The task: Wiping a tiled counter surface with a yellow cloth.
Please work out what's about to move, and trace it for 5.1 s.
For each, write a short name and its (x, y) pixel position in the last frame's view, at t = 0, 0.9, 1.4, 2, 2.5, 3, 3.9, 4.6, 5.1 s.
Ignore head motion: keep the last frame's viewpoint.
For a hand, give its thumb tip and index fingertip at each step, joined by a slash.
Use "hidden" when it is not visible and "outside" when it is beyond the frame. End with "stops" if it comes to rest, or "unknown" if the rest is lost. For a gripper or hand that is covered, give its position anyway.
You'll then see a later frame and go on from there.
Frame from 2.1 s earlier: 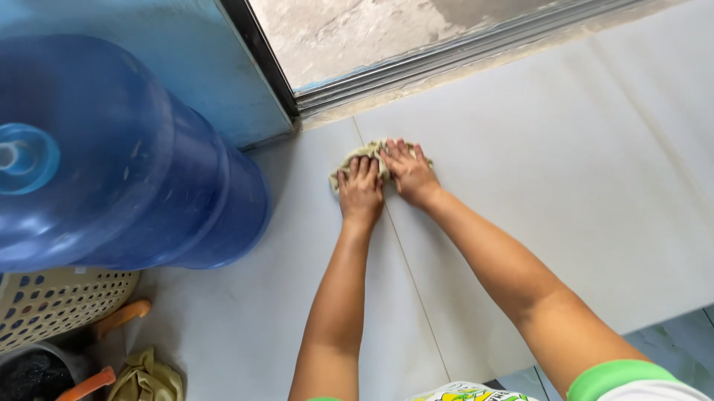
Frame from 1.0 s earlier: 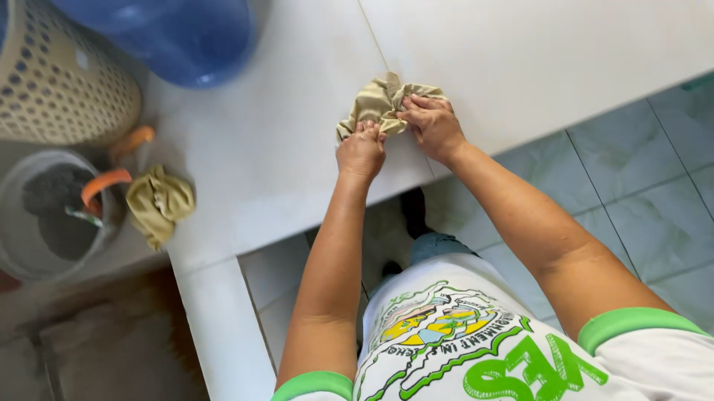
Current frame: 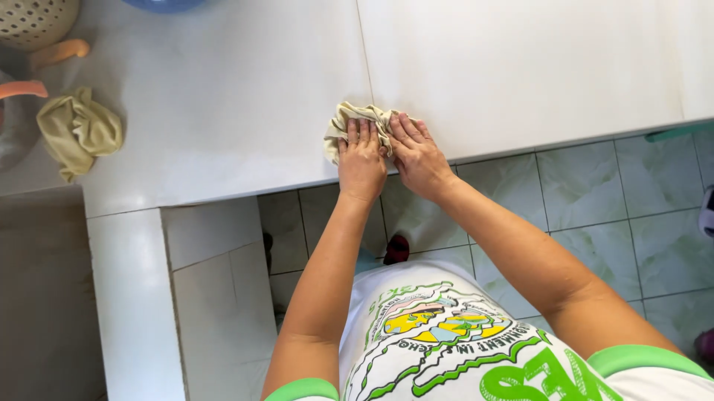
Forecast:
pale yellow cloth: (366, 129) outside outside (491, 123) (453, 81) outside (443, 2) (495, 113) (404, 182)
left hand: (383, 145)/(372, 121) outside (419, 19)/(410, 13) (478, 121)/(464, 121) (455, 117)/(458, 88) outside (448, 29)/(444, 25) (493, 136)/(490, 130) (413, 203)/(410, 181)
right hand: (397, 155)/(387, 133) outside (449, 13)/outside (527, 116)/(508, 99) (469, 119)/(463, 92) outside (474, 24)/(453, 15) (524, 151)/(507, 133) (453, 207)/(429, 194)

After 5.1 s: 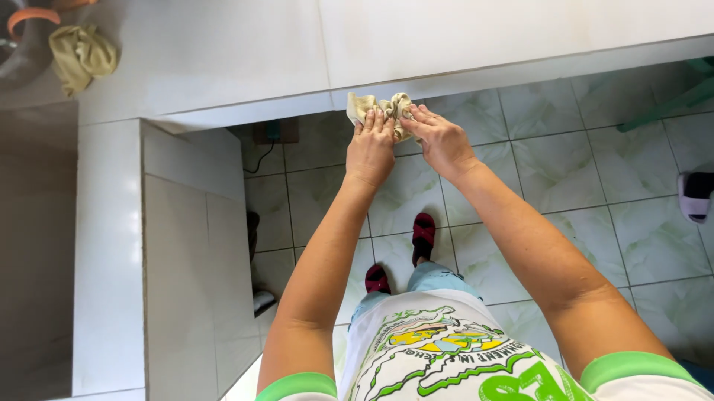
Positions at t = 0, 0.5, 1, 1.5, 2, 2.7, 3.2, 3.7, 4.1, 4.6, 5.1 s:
pale yellow cloth: (383, 114) (336, 89) (319, 46) (311, 76) (316, 0) outside (321, 23) (328, 40) (372, 62) (372, 28) outside
left hand: (393, 139)/(389, 119) (340, 104)/(333, 87) (317, 66)/(309, 48) (303, 101)/(309, 87) (312, 30)/(313, 10) outside (311, 50)/(315, 44) (283, 21)/(291, 12) (338, 78)/(332, 40) (376, 52)/(366, 31) outside
right hand: (428, 133)/(404, 119) (372, 103)/(346, 87) (343, 62)/(317, 48) (335, 86)/(310, 73) (328, 18)/outside outside (339, 38)/(322, 26) (390, 20)/outside (407, 91)/(396, 66) (386, 53)/(375, 27) outside

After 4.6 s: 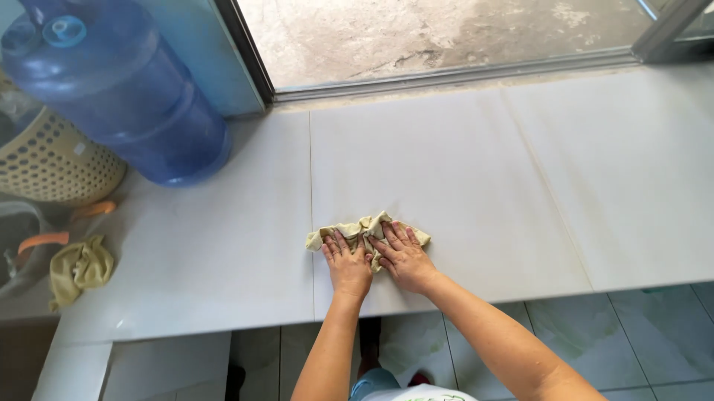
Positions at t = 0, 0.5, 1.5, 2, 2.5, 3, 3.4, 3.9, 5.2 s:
pale yellow cloth: (367, 235) (374, 134) (419, 263) (426, 237) (398, 131) (391, 119) (437, 191) (476, 265) (478, 92)
left hand: (371, 255)/(361, 235) (376, 145)/(369, 131) (427, 290)/(416, 277) (441, 258)/(434, 239) (410, 145)/(409, 135) (402, 141)/(399, 131) (454, 219)/(448, 204) (500, 295)/(485, 272) (488, 107)/(484, 101)
right hand: (380, 261)/(369, 237) (379, 151)/(376, 134) (458, 286)/(437, 270) (463, 262)/(445, 242) (422, 143)/(413, 131) (417, 133)/(405, 124) (481, 212)/(462, 201) (530, 296)/(506, 276) (513, 113)/(500, 99)

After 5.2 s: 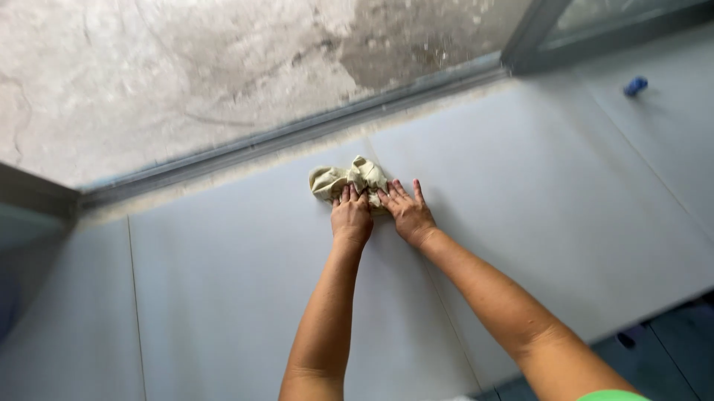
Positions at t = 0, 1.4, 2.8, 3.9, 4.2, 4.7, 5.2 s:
pale yellow cloth: (354, 184) (409, 259) outside (397, 169) (430, 245) outside (417, 314)
left hand: (369, 202)/(364, 189) (412, 282)/(402, 262) outside (394, 190)/(391, 178) (429, 276)/(418, 260) outside (416, 352)/(407, 329)
right hand: (399, 206)/(381, 189) (426, 280)/(409, 264) outside (411, 183)/(398, 176) (450, 265)/(432, 259) outside (443, 340)/(418, 331)

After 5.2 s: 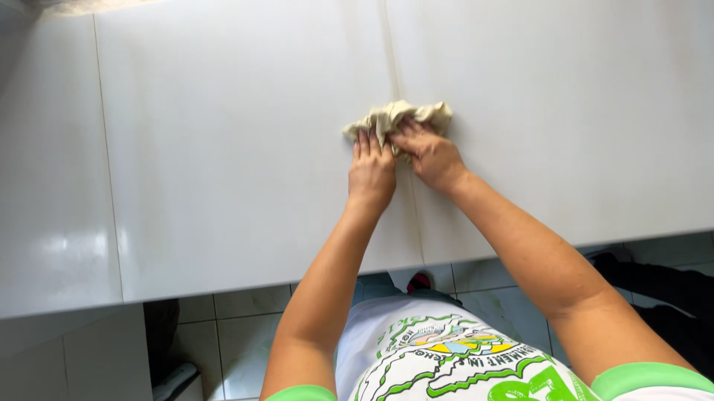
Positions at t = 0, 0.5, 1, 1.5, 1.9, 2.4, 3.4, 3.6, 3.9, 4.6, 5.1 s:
pale yellow cloth: (396, 123) outside (359, 54) (384, 246) (369, 229) (309, 64) (312, 127) (312, 221) (316, 256) (236, 30) (251, 11)
left hand: (384, 161)/(383, 139) (325, 7)/outside (350, 89)/(347, 72) (378, 284)/(371, 263) (362, 260)/(357, 238) (303, 94)/(304, 78) (306, 164)/(301, 145) (299, 260)/(301, 240) (309, 295)/(304, 268) (233, 60)/(226, 37) (236, 37)/(242, 22)
right hand: (413, 151)/(391, 136) outside (370, 82)/(353, 70) (402, 284)/(381, 269) (381, 257)/(364, 242) (315, 80)/(300, 68) (326, 162)/(307, 145) (328, 260)/(307, 245) (324, 291)/(309, 273) (231, 48)/(223, 33) (249, 37)/(239, 18)

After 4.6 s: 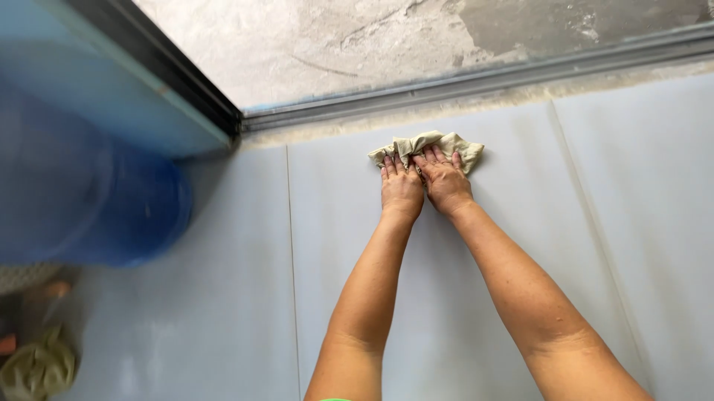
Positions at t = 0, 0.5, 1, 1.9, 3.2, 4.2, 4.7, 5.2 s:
pale yellow cloth: (426, 151) (438, 133) (448, 289) (406, 285) (371, 244) (342, 378) (336, 183) (348, 142)
left hand: (414, 176)/(409, 155) (418, 154)/(422, 140) (420, 324)/(427, 298) (398, 316)/(393, 287) (358, 274)/(364, 252) outside/(335, 378) (329, 206)/(333, 183) (336, 164)/(342, 154)
right hand: (422, 170)/(414, 155) (434, 157)/(427, 139) (453, 332)/(439, 311) (418, 313)/(398, 297) (377, 277)/(365, 256) outside/(338, 389) (352, 206)/(334, 185) (358, 173)/(345, 152)

